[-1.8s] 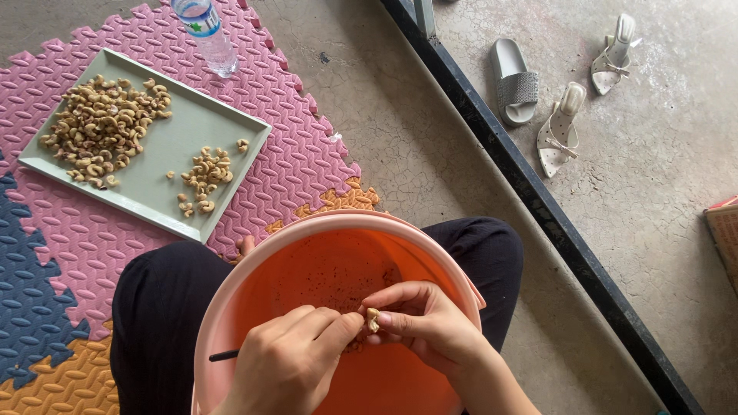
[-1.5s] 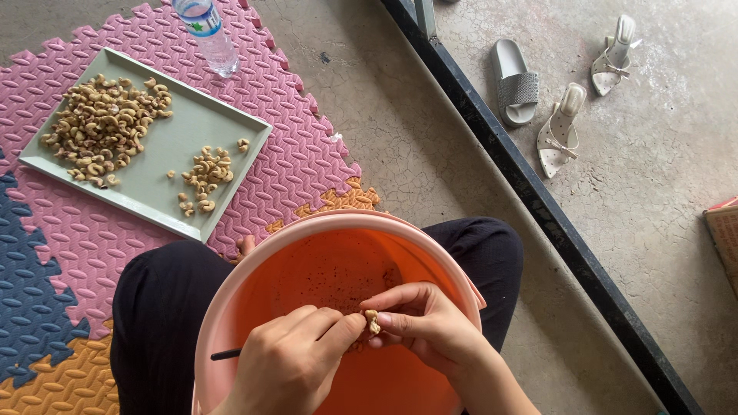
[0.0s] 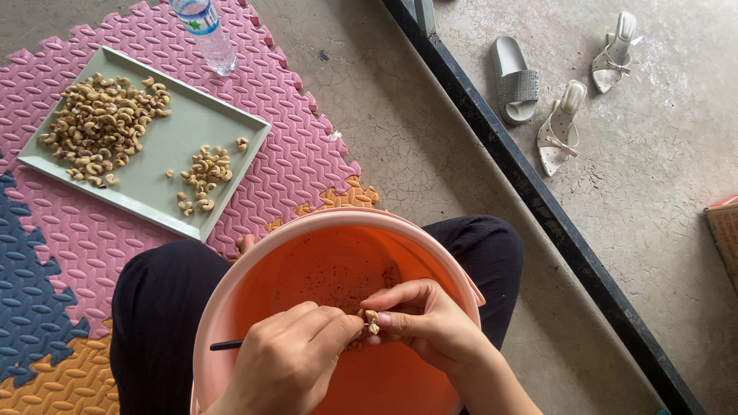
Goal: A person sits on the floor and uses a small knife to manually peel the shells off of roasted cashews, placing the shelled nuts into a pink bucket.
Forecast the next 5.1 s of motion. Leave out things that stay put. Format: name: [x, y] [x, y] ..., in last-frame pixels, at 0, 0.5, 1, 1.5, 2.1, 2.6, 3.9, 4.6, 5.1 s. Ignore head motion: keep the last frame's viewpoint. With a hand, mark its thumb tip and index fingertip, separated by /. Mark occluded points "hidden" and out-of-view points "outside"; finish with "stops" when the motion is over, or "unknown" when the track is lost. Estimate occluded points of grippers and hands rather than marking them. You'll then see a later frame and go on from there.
small black-handled knife: [232, 345] [231, 347] [232, 347] [233, 348] [322, 343] hidden [259, 366] [266, 380] [269, 380]
cashew nut: [371, 322] [371, 321] [371, 322] [372, 319] [366, 313] hidden [209, 196] stops
left hand: [350, 325]/[357, 329] [348, 325]/[357, 323] [347, 322]/[356, 322] [346, 320]/[358, 318] [359, 336]/[352, 295] [344, 339]/[353, 324] [294, 407]/[301, 414] [315, 405]/outside [322, 404]/outside
right hand: [377, 321]/[363, 309] [378, 320]/[366, 308] [377, 322]/[365, 310] [377, 319]/[365, 307] [372, 320]/[366, 293] [378, 324]/[360, 305] [306, 308]/[325, 307] [349, 331]/[354, 330] [374, 324]/[374, 325]

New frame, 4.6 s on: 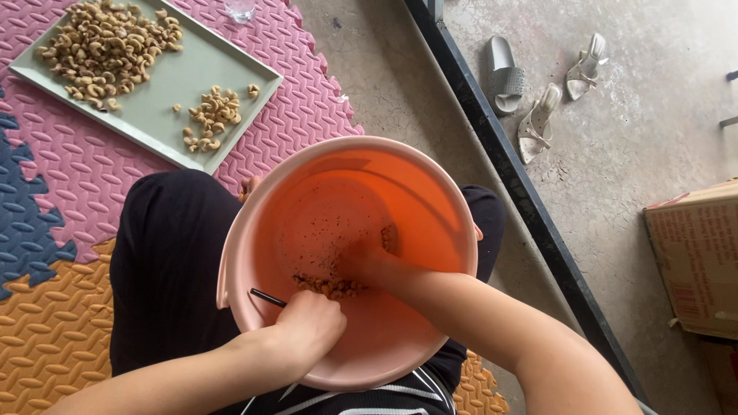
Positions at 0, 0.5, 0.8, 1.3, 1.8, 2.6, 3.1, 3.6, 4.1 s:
small black-handled knife: [273, 300] [276, 301] [276, 299] [275, 299] [278, 302] [286, 242] [288, 222] [294, 231] [302, 246]
left hand: [320, 322]/[321, 337] [326, 322]/[327, 335] [323, 324]/[326, 338] [330, 319]/[331, 331] [365, 357]/[347, 325] [380, 229]/[390, 195] [382, 205]/[395, 180] [380, 201]/[393, 177] [385, 207]/[389, 184]
right hand: [347, 270]/[351, 272] [370, 266]/[369, 269] [361, 274]/[368, 273] [357, 271]/[358, 273] [363, 232]/[357, 223] [403, 214]/[387, 202] [403, 206]/[391, 193] stops

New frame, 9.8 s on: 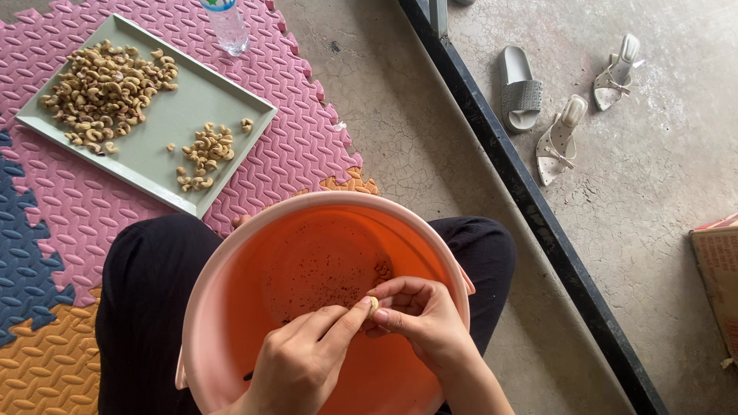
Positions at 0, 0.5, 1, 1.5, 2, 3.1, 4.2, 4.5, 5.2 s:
small black-handled knife: [248, 376] [247, 372] [244, 366] [244, 368] hidden hidden [318, 316] [343, 316] hidden
left hand: [345, 321]/[366, 299] [351, 326]/[367, 302] [347, 326]/[369, 303] [347, 324]/[366, 303] [350, 325]/[359, 294] [350, 333]/[372, 310] [346, 315]/[329, 307] [346, 324]/[353, 289] [347, 327]/[365, 297]
right hand: [376, 315]/[372, 298] [378, 318]/[374, 298] [379, 319]/[379, 304] [373, 317]/[377, 306] [372, 323]/[379, 303] [377, 331]/[385, 313] [368, 328]/[365, 306] [379, 321]/[376, 299] [379, 321]/[386, 305]

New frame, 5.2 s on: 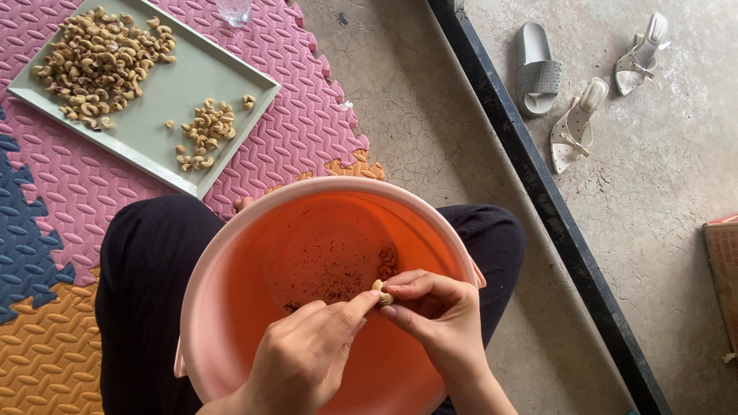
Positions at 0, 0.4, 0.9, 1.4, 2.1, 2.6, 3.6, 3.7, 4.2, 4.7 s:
left hand: [352, 320]/[373, 289] [349, 314]/[372, 283] [346, 313]/[376, 283] [346, 320]/[372, 288] [340, 318]/[373, 286] [347, 311]/[354, 293] [343, 312]/[369, 282] stops
right hand: [385, 313]/[393, 297] [377, 311]/[390, 299] [376, 306]/[388, 300] [374, 308]/[387, 300] [373, 310]/[385, 301] [377, 308]/[383, 291] [376, 312]/[391, 309] [375, 313]/[391, 312] [375, 312]/[391, 312] [374, 312]/[384, 305]

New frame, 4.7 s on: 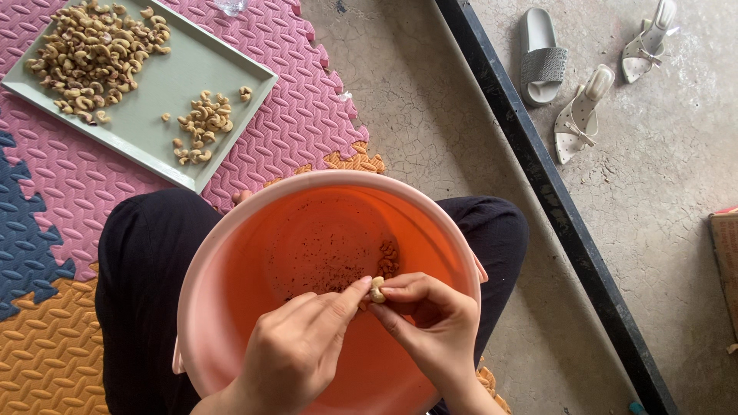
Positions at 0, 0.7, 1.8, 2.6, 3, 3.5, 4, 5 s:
cashew nut: [377, 289] [385, 301] [377, 303] [378, 299] [377, 307] [381, 302] [381, 298] [378, 290]
left hand: [341, 311]/[365, 279] [350, 315]/[351, 303] [351, 314]/[342, 319] [346, 309]/[338, 310] [351, 315]/[344, 316] [362, 314]/[352, 318] [357, 309]/[348, 315] [349, 314]/[350, 302]
right hand: [373, 308]/[383, 301] [396, 305]/[386, 293] [385, 303]/[374, 287] [390, 298]/[371, 279] [384, 318]/[368, 291] [388, 308]/[373, 289] [388, 305]/[377, 284] [389, 305]/[387, 295]

